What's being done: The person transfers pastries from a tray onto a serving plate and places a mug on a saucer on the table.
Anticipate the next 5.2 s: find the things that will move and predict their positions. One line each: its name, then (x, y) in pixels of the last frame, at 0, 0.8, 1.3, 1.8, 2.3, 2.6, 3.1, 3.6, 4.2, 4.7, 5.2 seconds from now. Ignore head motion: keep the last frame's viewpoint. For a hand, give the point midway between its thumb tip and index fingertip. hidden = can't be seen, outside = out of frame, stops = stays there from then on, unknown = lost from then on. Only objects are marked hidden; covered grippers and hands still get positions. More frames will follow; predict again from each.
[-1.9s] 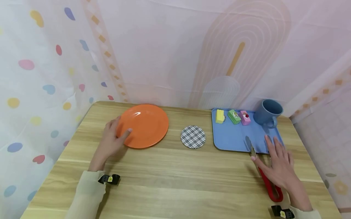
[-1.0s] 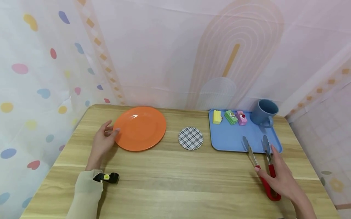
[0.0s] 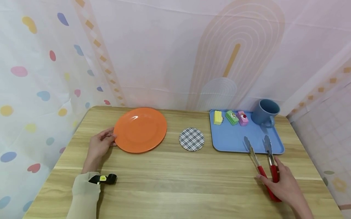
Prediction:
metal tongs with red handles: (265, 165) (266, 165) (265, 162) (266, 158) (264, 153) (263, 150) (262, 146) (261, 143) (260, 140) (259, 139) (259, 137)
right hand: (257, 163) (257, 167) (257, 164) (258, 160) (256, 155) (255, 152) (253, 148) (252, 145) (252, 142) (251, 142) (248, 141)

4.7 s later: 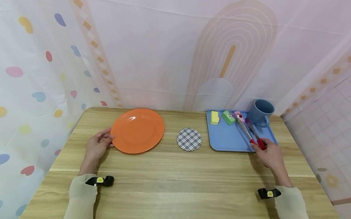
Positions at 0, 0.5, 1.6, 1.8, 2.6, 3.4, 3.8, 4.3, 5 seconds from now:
metal tongs with red handles: (255, 138) (254, 136) (252, 135) (252, 135) (255, 134) (254, 133) (251, 131) (245, 130) (239, 131)
pink cake slice with a cherry: (239, 117) (239, 117) (239, 118) (239, 118) (241, 116) (241, 111) (237, 109) (231, 109) (223, 110)
right hand: (247, 141) (244, 140) (243, 138) (243, 139) (246, 138) (247, 135) (244, 134) (238, 134) (231, 135)

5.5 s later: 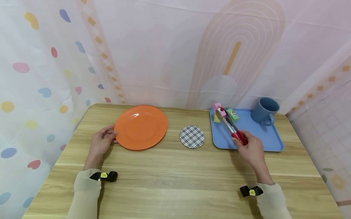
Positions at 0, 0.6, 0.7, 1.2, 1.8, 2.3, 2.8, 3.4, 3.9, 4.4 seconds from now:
metal tongs with red handles: (235, 130) (228, 132) (227, 132) (223, 133) (214, 133) (209, 134) (204, 135) (198, 135) (192, 136) (184, 136)
pink cake slice with a cherry: (220, 110) (212, 112) (211, 112) (206, 112) (197, 114) (191, 114) (186, 116) (180, 117) (173, 117) (166, 119)
right hand: (228, 134) (221, 135) (220, 135) (215, 135) (206, 136) (201, 137) (197, 138) (191, 138) (184, 138) (177, 139)

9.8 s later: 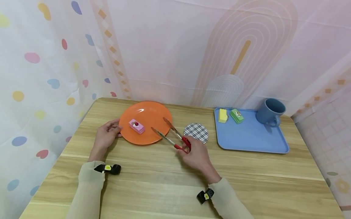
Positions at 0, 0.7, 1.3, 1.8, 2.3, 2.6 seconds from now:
metal tongs with red handles: (178, 141) (188, 135) (198, 130) (205, 128) (212, 127) (216, 125)
right hand: (171, 145) (180, 140) (190, 132) (196, 130) (202, 128) (207, 126)

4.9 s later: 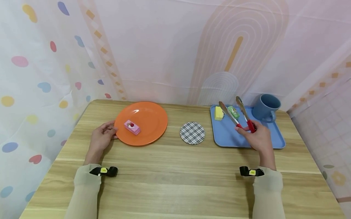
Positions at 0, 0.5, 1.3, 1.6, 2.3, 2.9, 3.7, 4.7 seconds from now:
green cake slice: (233, 113) (233, 113) (233, 113) (233, 113) (233, 112) (232, 113) (232, 109) (225, 107)

